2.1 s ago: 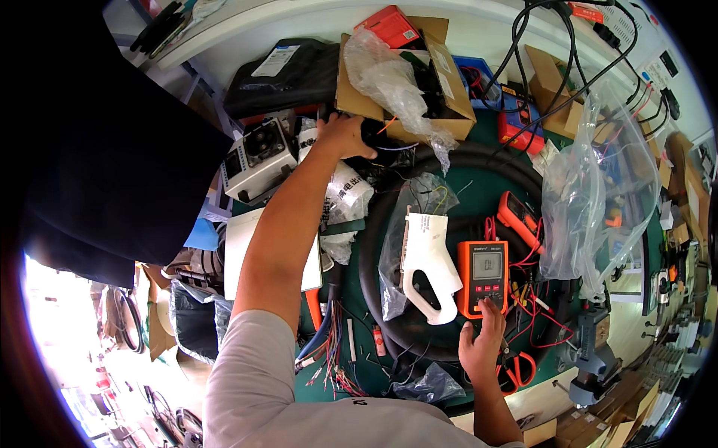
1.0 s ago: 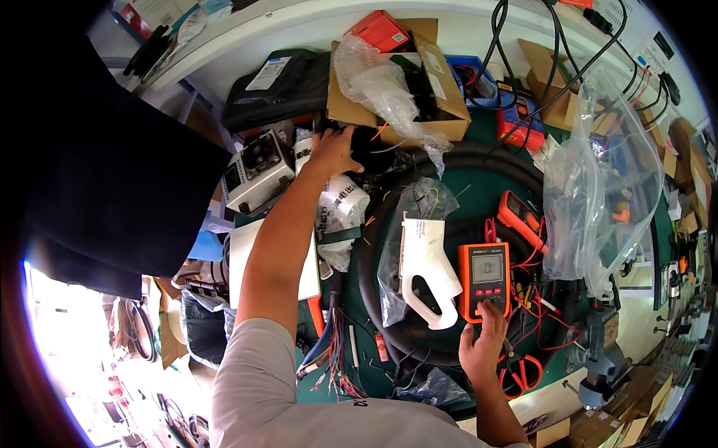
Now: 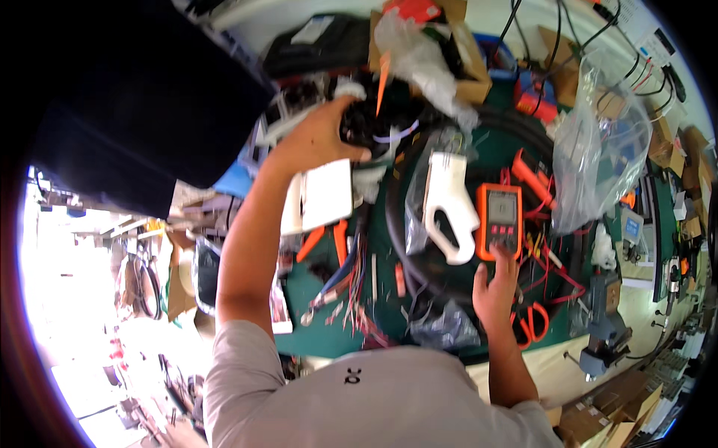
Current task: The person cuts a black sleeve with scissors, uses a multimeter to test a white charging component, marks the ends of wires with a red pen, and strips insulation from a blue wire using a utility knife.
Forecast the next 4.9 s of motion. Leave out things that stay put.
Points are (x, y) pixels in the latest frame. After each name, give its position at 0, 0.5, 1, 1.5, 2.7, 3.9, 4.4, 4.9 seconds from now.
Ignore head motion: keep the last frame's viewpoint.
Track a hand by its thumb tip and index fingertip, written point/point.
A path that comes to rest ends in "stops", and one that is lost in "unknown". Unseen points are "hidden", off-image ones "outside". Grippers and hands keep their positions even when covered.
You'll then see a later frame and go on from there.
black round connector housing: (363, 123) (358, 264) (386, 244) (382, 244) (367, 329) (387, 328) stops
left hand: (364, 155)/(357, 103) (360, 286)/(352, 238) (384, 264)/(372, 222) (379, 266)/(374, 223) (365, 342)/(357, 306) (311, 344)/(289, 330) (292, 321)/(266, 310) (285, 322)/(252, 313)
right hand: (484, 268)/(493, 245) (465, 301)/(472, 279) (410, 275)/(430, 261) (412, 272)/(431, 268) (370, 352)/(376, 341) (404, 371)/(437, 334) (432, 397)/(445, 393) (399, 400)/(403, 395)

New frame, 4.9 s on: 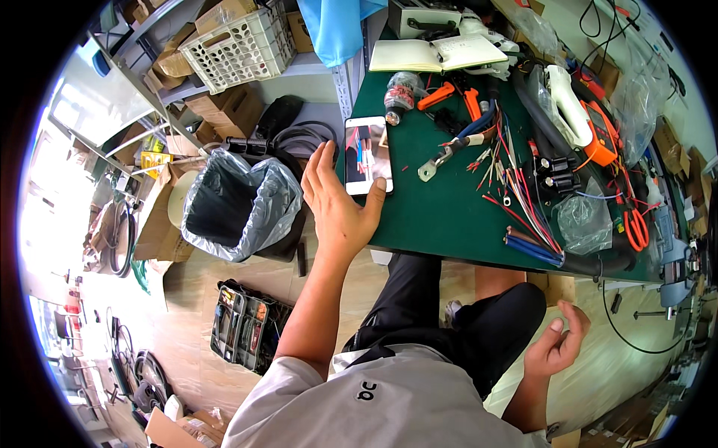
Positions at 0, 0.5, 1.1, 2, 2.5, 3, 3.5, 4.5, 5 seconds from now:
black round connector housing: (554, 176) (554, 176) (554, 176) (554, 176) (554, 176) (551, 176) (561, 171) (566, 167) (548, 167)
silver contact pin with orange ring: hidden hidden hidden hidden hidden hidden (544, 180) (537, 167) (502, 126)
left hand: (376, 181)/(329, 145) (351, 179)/(331, 152) (335, 175)/(325, 155) (335, 181)/(328, 160) (335, 182)/(331, 162) (337, 181)/(334, 162) (536, 182)/(536, 167) (537, 168)/(539, 161) (492, 102)/(495, 106)
right hand: (559, 319)/(569, 301) (434, 432)/outside (596, 311)/(595, 295) (576, 240)/(585, 219) (566, 231)/(579, 211) (553, 178)/(561, 171) (563, 169)/(563, 164) (569, 166)/(556, 163) (535, 172)/(552, 160)

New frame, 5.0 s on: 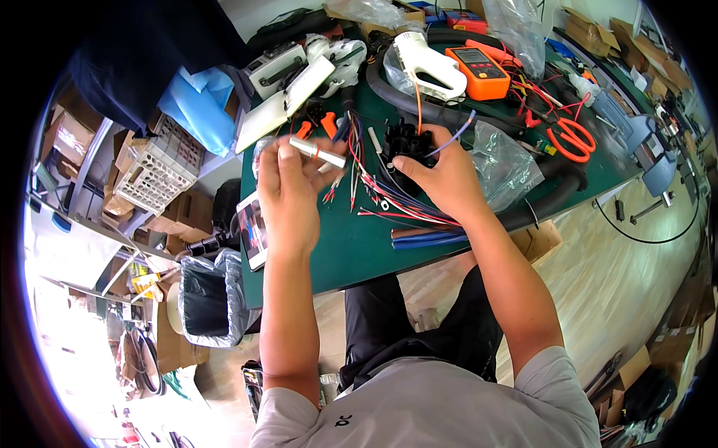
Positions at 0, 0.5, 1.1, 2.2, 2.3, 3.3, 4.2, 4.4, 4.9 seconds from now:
black round connector housing: (407, 149) (406, 152) (402, 163) stops
silver contact pin with orange ring: (317, 152) (348, 209) (367, 226) (401, 244) (401, 243) (403, 246) (402, 244) (403, 245) (394, 243)
left hand: (288, 144)/(305, 138) (347, 215)/(348, 211) (370, 230)/(364, 218) (415, 252)/(402, 227) (415, 252)/(402, 227) (415, 250)/(405, 230) (416, 251)/(405, 231) (415, 252)/(405, 231) (405, 252)/(399, 228)
right hand: (398, 161)/(418, 135) (392, 171)/(423, 137) (426, 187)/(454, 145) (419, 222)/(439, 217) (419, 223)/(437, 217) (483, 194)/(488, 195) (515, 180)/(516, 188) (506, 174)/(509, 181) (451, 254)/(451, 240)

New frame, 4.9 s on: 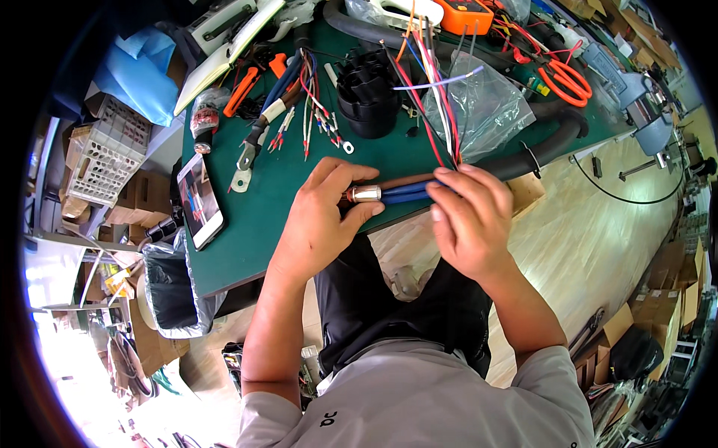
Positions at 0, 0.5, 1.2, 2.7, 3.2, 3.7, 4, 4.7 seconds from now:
silver contact pin with orange ring: (362, 195) (360, 183) (367, 183) (367, 186) (367, 184) (379, 181) (384, 182) (368, 194)
thick black cable with exposed colored wires: (449, 181) (462, 184) (453, 182) (464, 181) stops
left hand: (377, 205)/(368, 176) (362, 196)/(366, 174) (355, 197)/(373, 167) (363, 199)/(368, 174) (362, 197)/(367, 171) (371, 196)/(376, 169) (374, 196)/(380, 173) (361, 209)/(367, 184)
right hand: (437, 204)/(436, 186) (438, 192)/(436, 172) (412, 194)/(407, 173) (454, 213)/(447, 189) (562, 144)/(561, 122) (498, 42)/(479, 12) outside (516, 9)/(521, 12)

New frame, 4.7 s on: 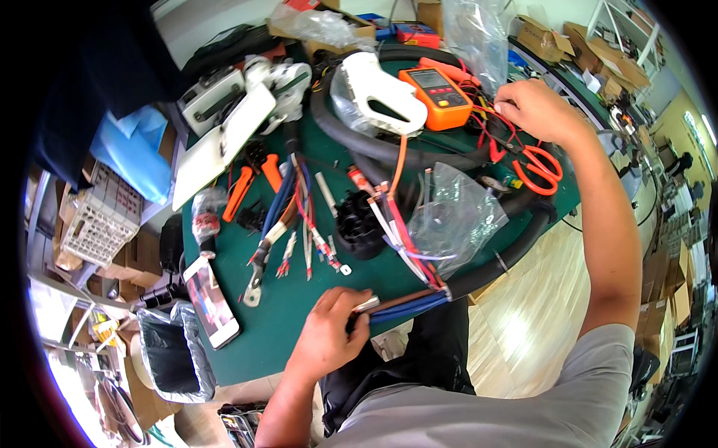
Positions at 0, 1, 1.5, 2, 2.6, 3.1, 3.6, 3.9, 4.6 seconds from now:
silver contact pin with orange ring: (366, 305) (361, 307) (366, 302) (369, 298) (365, 296) (351, 293) (402, 400) (412, 409) (323, 282)
red and white marker pen: hidden (513, 104) (543, 109) (447, 329) (425, 362) (446, 360) (458, 384) (465, 386) (526, 356)
left hand: (360, 316)/(365, 297) (352, 321)/(360, 298) (358, 312)/(366, 291) (363, 308)/(366, 287) (360, 306)/(365, 285) (365, 312)/(360, 286) (405, 402)/(406, 390) (421, 415)/(405, 408) (330, 289)/(318, 277)
right hand: (498, 107)/(502, 106) (520, 113)/(522, 113) (547, 121)/(533, 114) (444, 337)/(437, 317) (427, 351)/(397, 352) (451, 369)/(424, 365) (451, 399)/(437, 404) (439, 394)/(424, 400) (542, 342)/(515, 354)

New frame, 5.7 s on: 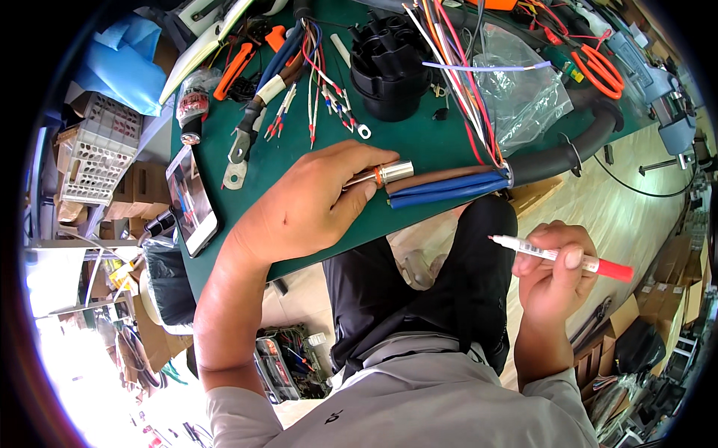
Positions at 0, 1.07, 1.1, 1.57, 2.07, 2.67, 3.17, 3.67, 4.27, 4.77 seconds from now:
red and white marker pen: (561, 258) (498, 216) stops
left hand: (366, 185)/(391, 154) (376, 202)/(393, 160) (378, 202)/(393, 160) (377, 195)/(390, 161) (377, 196)/(390, 159) (376, 195)/(389, 159) (378, 197)/(393, 161) (365, 191)/(394, 161) (370, 193)/(393, 162) (370, 193)/(393, 163)
right hand: (571, 250)/(536, 241) (459, 192)/(459, 182) (459, 193)/(459, 183) (450, 199)/(452, 187) (449, 199)/(454, 187) (458, 195)/(453, 190) (465, 194)/(457, 186) (461, 194)/(456, 185) stops

